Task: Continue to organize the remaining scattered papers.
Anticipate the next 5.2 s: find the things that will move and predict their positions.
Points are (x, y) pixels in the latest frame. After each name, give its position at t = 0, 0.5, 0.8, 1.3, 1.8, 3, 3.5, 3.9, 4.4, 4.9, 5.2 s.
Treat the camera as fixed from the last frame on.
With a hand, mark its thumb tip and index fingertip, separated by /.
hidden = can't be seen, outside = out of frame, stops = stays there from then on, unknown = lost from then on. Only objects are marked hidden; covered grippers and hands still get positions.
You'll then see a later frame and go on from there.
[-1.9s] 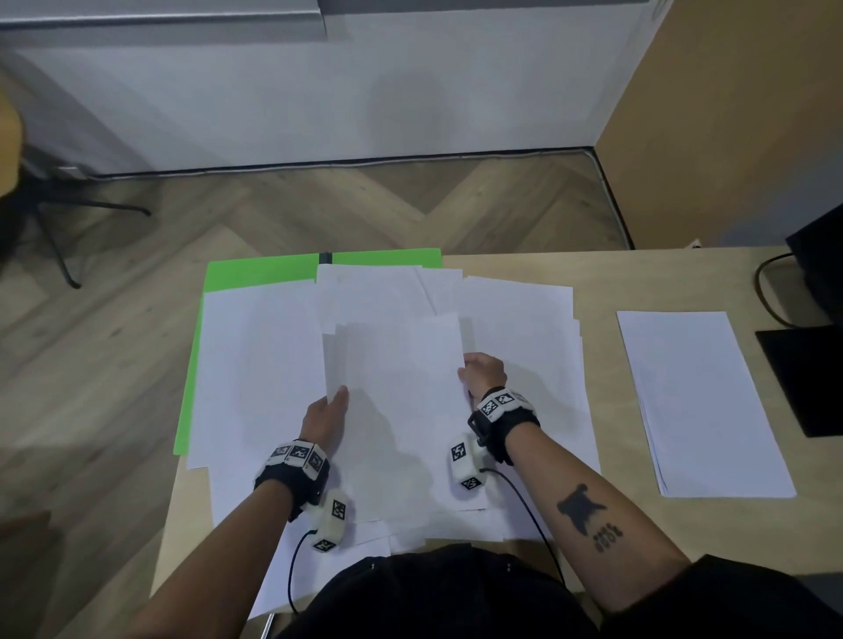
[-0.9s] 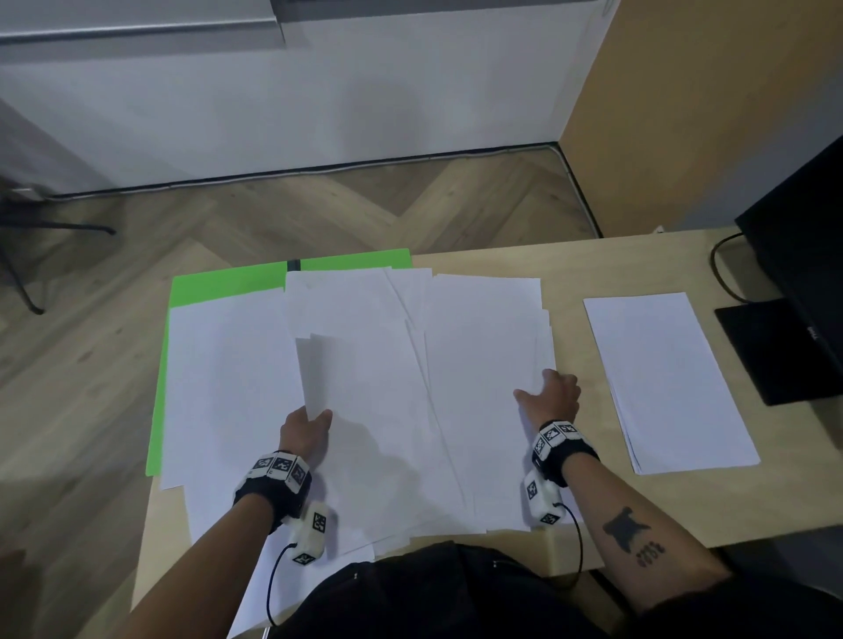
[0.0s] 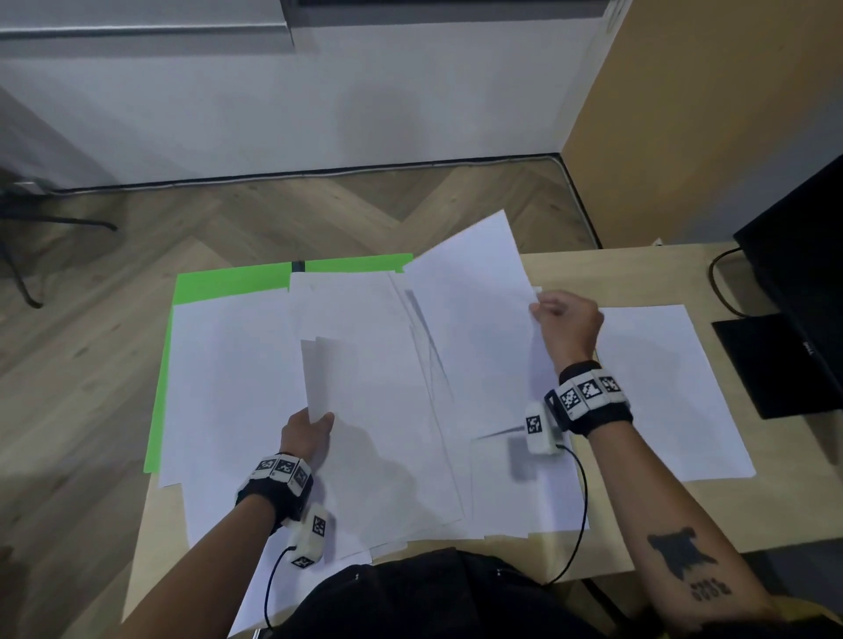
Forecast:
stack of white papers: (378, 435) (376, 442) (381, 499) (374, 433) (375, 436) (362, 438) (365, 430) (374, 427) (374, 434) (380, 430) (370, 432)
white paper sheet: (481, 323) (417, 283) (380, 363) hidden hidden hidden hidden hidden hidden hidden hidden
white paper sheet: hidden hidden hidden hidden (447, 420) (438, 383) (478, 377) (458, 329) (393, 408) hidden hidden
right hand: (534, 309)/(536, 300) (464, 284)/(466, 258) (451, 319)/(449, 320) (428, 401)/(433, 407) (485, 401)/(493, 385) (460, 381)/(466, 391) (505, 335)/(525, 351) (452, 323)/(473, 341) (448, 357)/(472, 372) (444, 372)/(465, 390) (490, 312)/(508, 335)

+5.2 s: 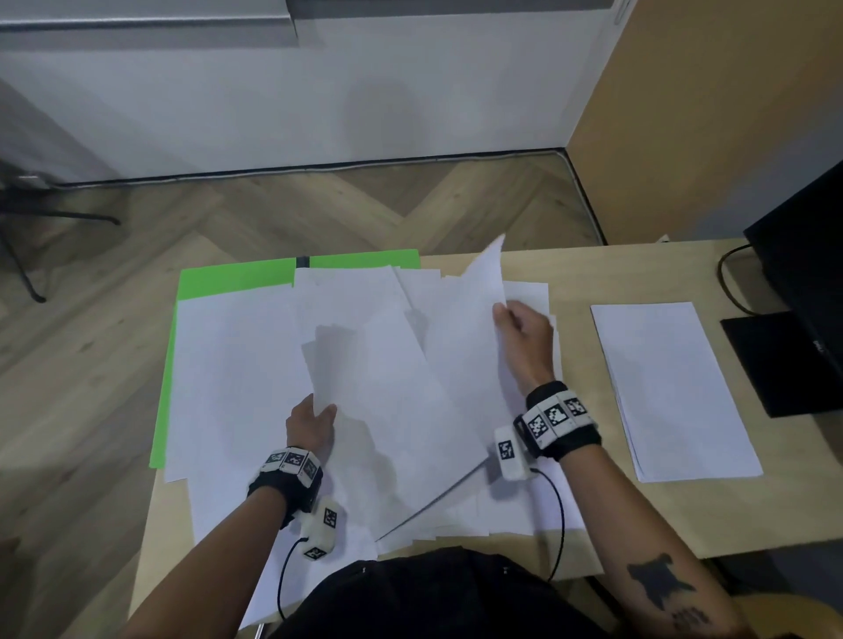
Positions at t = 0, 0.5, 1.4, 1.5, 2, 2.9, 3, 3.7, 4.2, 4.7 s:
stack of white papers: (375, 428) (386, 469) (413, 385) (419, 375) (425, 308) (417, 339) (419, 329) (429, 329) (423, 346) (423, 338)
white paper sheet: (454, 369) (388, 287) hidden hidden hidden hidden hidden hidden hidden hidden
left hand: (330, 407)/(335, 407) (336, 414)/(335, 415) (378, 372)/(384, 362) (389, 358)/(394, 343) (368, 311)/(376, 303) (375, 340)/(373, 331) (383, 329)/(382, 326) (395, 340)/(390, 306) (389, 353)/(383, 333) (384, 362)/(376, 341)
right hand: (497, 309)/(515, 333) (479, 247)/(492, 285) (445, 376)/(466, 383) (448, 357)/(462, 363) (473, 307)/(468, 296) (454, 335)/(461, 318) (449, 318)/(461, 310) (466, 318)/(468, 305) (462, 341)/(466, 332) (457, 351)/(473, 332)

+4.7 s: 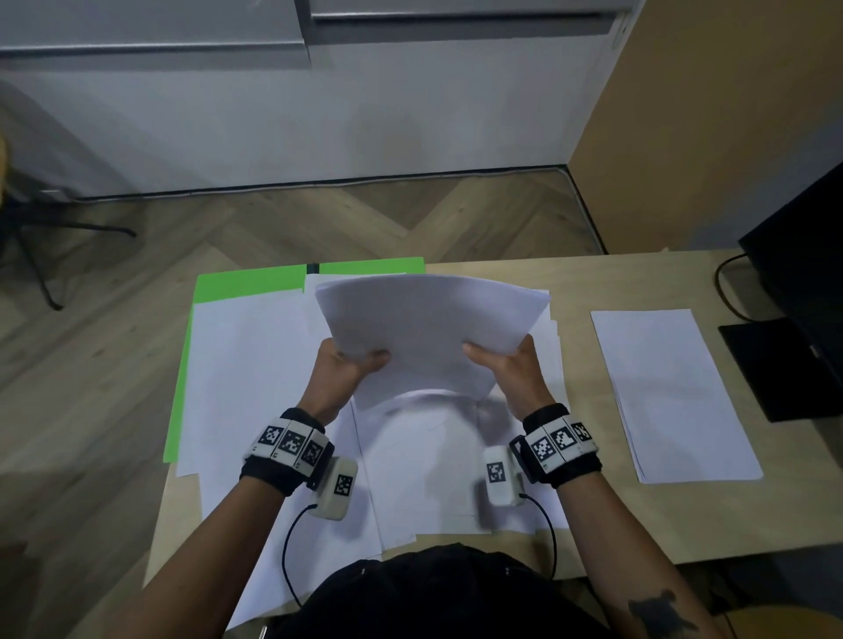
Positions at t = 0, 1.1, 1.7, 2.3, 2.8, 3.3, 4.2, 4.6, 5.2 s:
stack of white papers: (428, 336) (408, 390) (434, 421) (435, 432) (440, 435) (460, 421) (473, 427) (484, 428) (475, 431)
white paper sheet: hidden hidden (293, 462) (309, 450) (325, 304) (402, 435) hidden hidden hidden
white paper sheet: hidden hidden hidden hidden hidden hidden (363, 360) (379, 363) (390, 254)
left hand: (391, 358)/(383, 338) (329, 408)/(329, 401) (283, 446)/(213, 440) (250, 445)/(237, 423) (268, 290)/(268, 285) (354, 393)/(352, 396) (379, 396)/(328, 373) (350, 393)/(333, 377) (352, 290)/(352, 284)
right hand: (460, 347)/(476, 331) (438, 388)/(439, 371) (464, 417)/(471, 403) (468, 424)/(477, 411) (465, 428)/(469, 414) (465, 394)/(467, 404) (494, 424)/(509, 418) (509, 419)/(526, 413) (505, 419)/(517, 410)

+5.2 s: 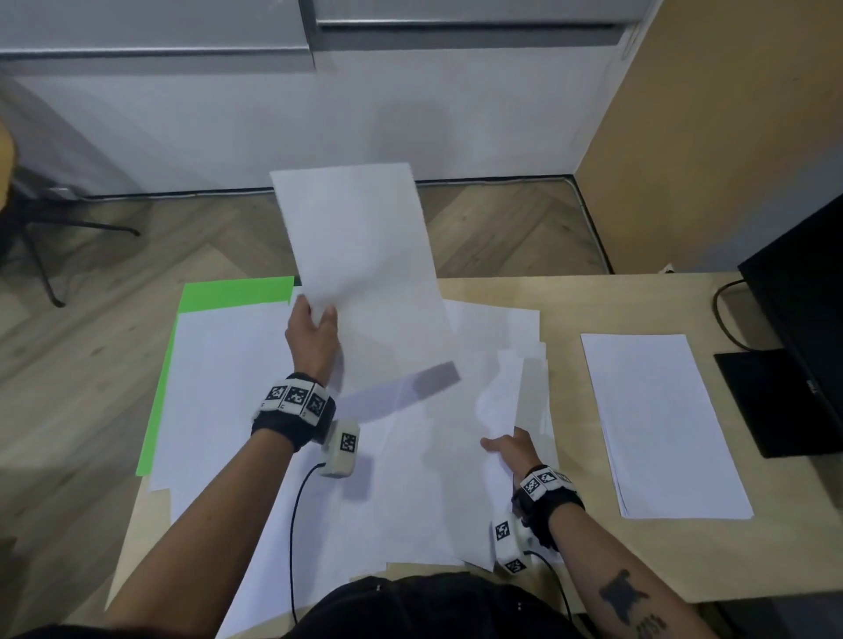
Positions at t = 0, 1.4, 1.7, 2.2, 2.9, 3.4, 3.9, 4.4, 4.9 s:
stack of white papers: (454, 455) (460, 458) (460, 458) (451, 451) (450, 445) (448, 447) (423, 379) (467, 297) (440, 372)
few white paper sheets: hidden (349, 371) (353, 370) (369, 321) (432, 392) hidden hidden hidden hidden
left hand: (328, 310)/(329, 304) (352, 433)/(309, 400) (332, 426)/(316, 406) (326, 349)/(316, 367) (386, 395)/(373, 406) (387, 457)/(387, 433) (398, 386)/(374, 368) (407, 320)/(406, 316) (402, 368)/(400, 346)
right hand: (485, 444)/(499, 434) (488, 446)/(506, 435) (492, 447)/(509, 439) (486, 437)/(507, 435) (485, 409)/(481, 433) (469, 431)/(489, 434) (458, 393)/(473, 382) (496, 328)/(500, 313) (475, 365)/(483, 346)

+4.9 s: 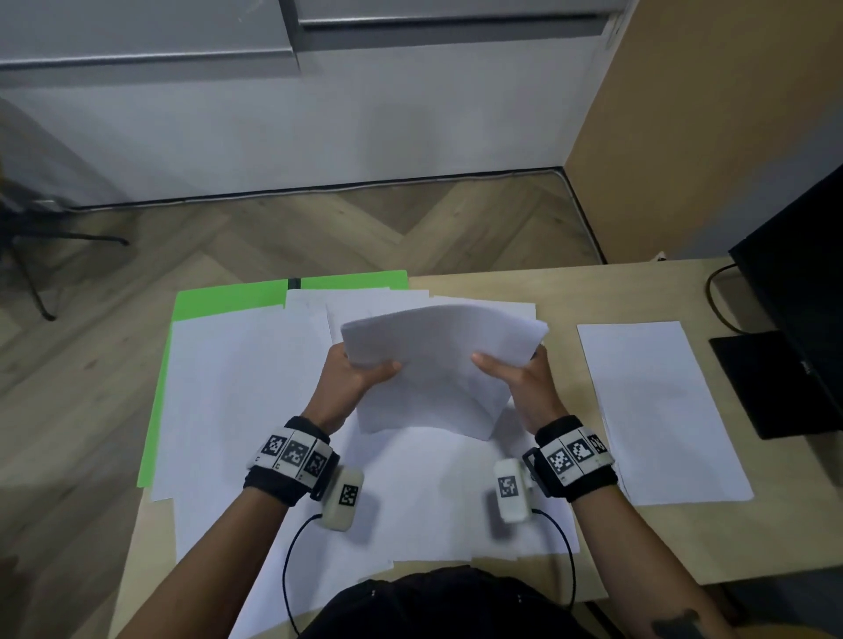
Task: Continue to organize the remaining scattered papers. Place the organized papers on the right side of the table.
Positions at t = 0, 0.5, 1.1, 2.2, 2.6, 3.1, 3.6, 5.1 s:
stack of white papers: (439, 369) (450, 336) (443, 355) (430, 389) (434, 398) (437, 397) (536, 364) (658, 411)
left hand: (401, 366)/(397, 344) (402, 354)/(393, 322) (402, 376)/(394, 347) (395, 412)/(386, 386) (387, 427)/(385, 423) (366, 424)/(371, 418) (464, 386)/(467, 384) (606, 416)/(595, 404)
right hand: (474, 360)/(481, 341) (493, 334)/(503, 304) (479, 359)/(490, 333) (458, 400)/(478, 379) (474, 419)/(480, 406) (494, 423)/(494, 412) (592, 385)/(592, 374) (711, 411)/(704, 397)

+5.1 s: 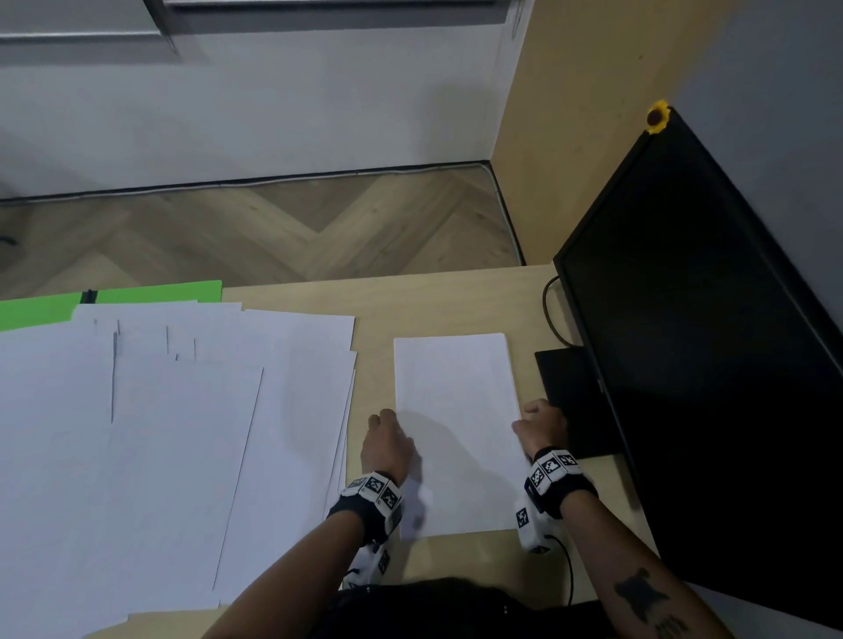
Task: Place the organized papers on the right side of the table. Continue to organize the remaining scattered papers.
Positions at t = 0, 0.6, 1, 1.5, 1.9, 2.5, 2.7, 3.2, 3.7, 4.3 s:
bundle of white papers: (178, 474) (178, 474) (178, 474) (164, 491) (152, 493) (145, 482) (138, 481) (67, 425) outside (64, 409)
left hand: (402, 439)/(396, 426) (385, 433)/(388, 428) (275, 433)/(268, 417) (146, 465)/(86, 441) (127, 484)/(95, 446) (95, 466)/(61, 486) (93, 460)/(69, 476) (14, 433)/(22, 415) outside (47, 425)/(64, 425)
right hand: (521, 429)/(518, 414) (497, 417)/(505, 399) (377, 403)/(390, 376) (230, 452)/(267, 403) (183, 483)/(224, 429) (207, 473)/(230, 441) (214, 468)/(239, 436) (156, 418)/(172, 411) (78, 391)/(89, 377) (139, 404)/(138, 395)

